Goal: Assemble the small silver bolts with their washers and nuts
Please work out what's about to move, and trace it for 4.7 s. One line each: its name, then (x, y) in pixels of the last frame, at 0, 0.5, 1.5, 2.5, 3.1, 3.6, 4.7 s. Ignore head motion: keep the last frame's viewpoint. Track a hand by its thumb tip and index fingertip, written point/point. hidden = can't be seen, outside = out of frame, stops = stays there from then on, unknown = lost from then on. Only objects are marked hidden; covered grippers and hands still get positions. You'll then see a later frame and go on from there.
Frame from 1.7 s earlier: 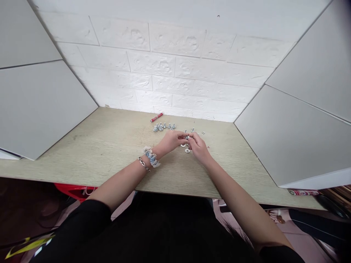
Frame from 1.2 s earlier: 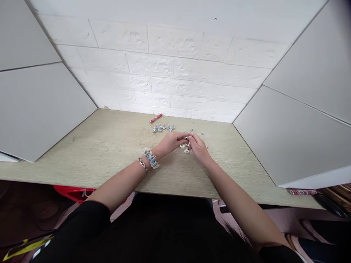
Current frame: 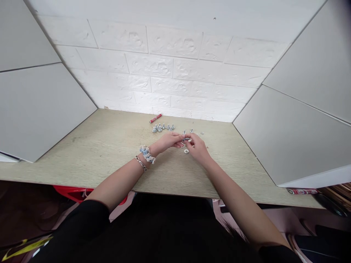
right hand: (186, 141)/(182, 139) (185, 141)/(184, 141) (187, 137)/(185, 141) (187, 136)/(187, 141) (188, 135)/(187, 142) stops

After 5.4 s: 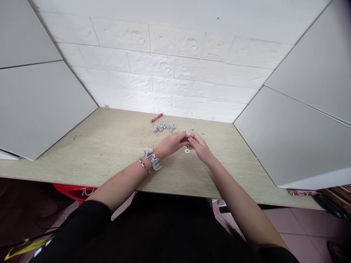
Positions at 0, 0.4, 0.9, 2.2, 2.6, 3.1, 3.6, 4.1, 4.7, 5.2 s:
right hand: (188, 139)/(190, 142) (190, 134)/(188, 143) (191, 135)/(190, 142) (193, 133)/(192, 143) (196, 135)/(197, 135) (193, 138)/(194, 134) (191, 138)/(193, 135) (192, 132)/(196, 147) stops

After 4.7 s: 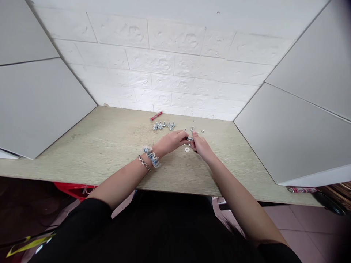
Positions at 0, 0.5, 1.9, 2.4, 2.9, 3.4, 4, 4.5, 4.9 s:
left hand: (189, 141)/(186, 140) (189, 141)/(185, 140) (187, 132)/(186, 139) (185, 132)/(186, 135) (186, 135)/(184, 140) (188, 136)/(187, 139) (184, 134)/(183, 137) (188, 138)/(187, 140) (186, 135)/(185, 138)
right hand: (192, 130)/(193, 144) (193, 129)/(193, 146) (190, 136)/(188, 132) (188, 138)/(185, 134) (189, 139)/(185, 137) (190, 132)/(189, 149) (187, 139)/(187, 138) (189, 131)/(189, 146) (186, 135)/(187, 138)

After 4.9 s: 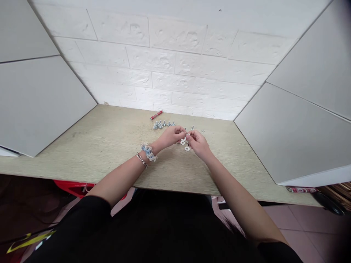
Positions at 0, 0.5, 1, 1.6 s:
small silver bolt with washer and nut: (186, 134) (174, 124) (172, 126) (171, 127)
left hand: (186, 134)/(185, 137) (177, 123)/(176, 123) (174, 129)/(174, 130) (172, 129)/(170, 132)
right hand: (186, 135)/(187, 137) (186, 139)/(183, 139) (185, 143)/(182, 143) (185, 145)/(184, 149)

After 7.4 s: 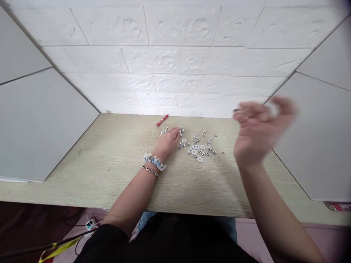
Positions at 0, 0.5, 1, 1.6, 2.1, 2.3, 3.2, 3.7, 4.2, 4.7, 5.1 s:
small silver bolt with washer and nut: hidden hidden (186, 134) (193, 135) (195, 139) (195, 140) (192, 139) (193, 140) stops
left hand: (178, 133)/(181, 129) (181, 137)/(182, 135) (185, 133)/(185, 130) (194, 137)/(193, 131) (197, 144)/(198, 134) (197, 144)/(198, 136) (196, 143)/(196, 142) (196, 143)/(196, 136) (197, 142)/(197, 136) (198, 145)/(200, 139) (197, 144)/(198, 136)
right hand: (238, 118)/(250, 104) (200, 137)/(197, 129) (197, 139)/(191, 134) (194, 140)/(192, 136) (196, 136)/(194, 145) (198, 134)/(195, 144) (195, 138)/(193, 144) (193, 140)/(195, 140) (199, 137)/(196, 139) (197, 134)/(199, 148) (196, 142)/(196, 138)

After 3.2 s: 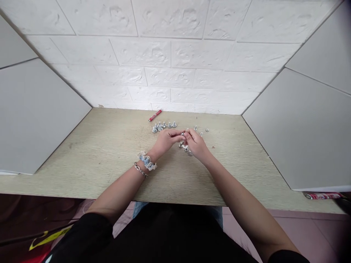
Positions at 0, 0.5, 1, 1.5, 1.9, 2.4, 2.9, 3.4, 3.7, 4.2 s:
right hand: (184, 133)/(184, 138) (182, 135)/(185, 135) (188, 132)/(186, 134) (187, 128)/(189, 142) (186, 137)/(186, 133) (188, 136)/(189, 130) (186, 134)/(185, 137) (188, 129)/(189, 141) (189, 138)/(192, 128) (186, 134)/(186, 135)

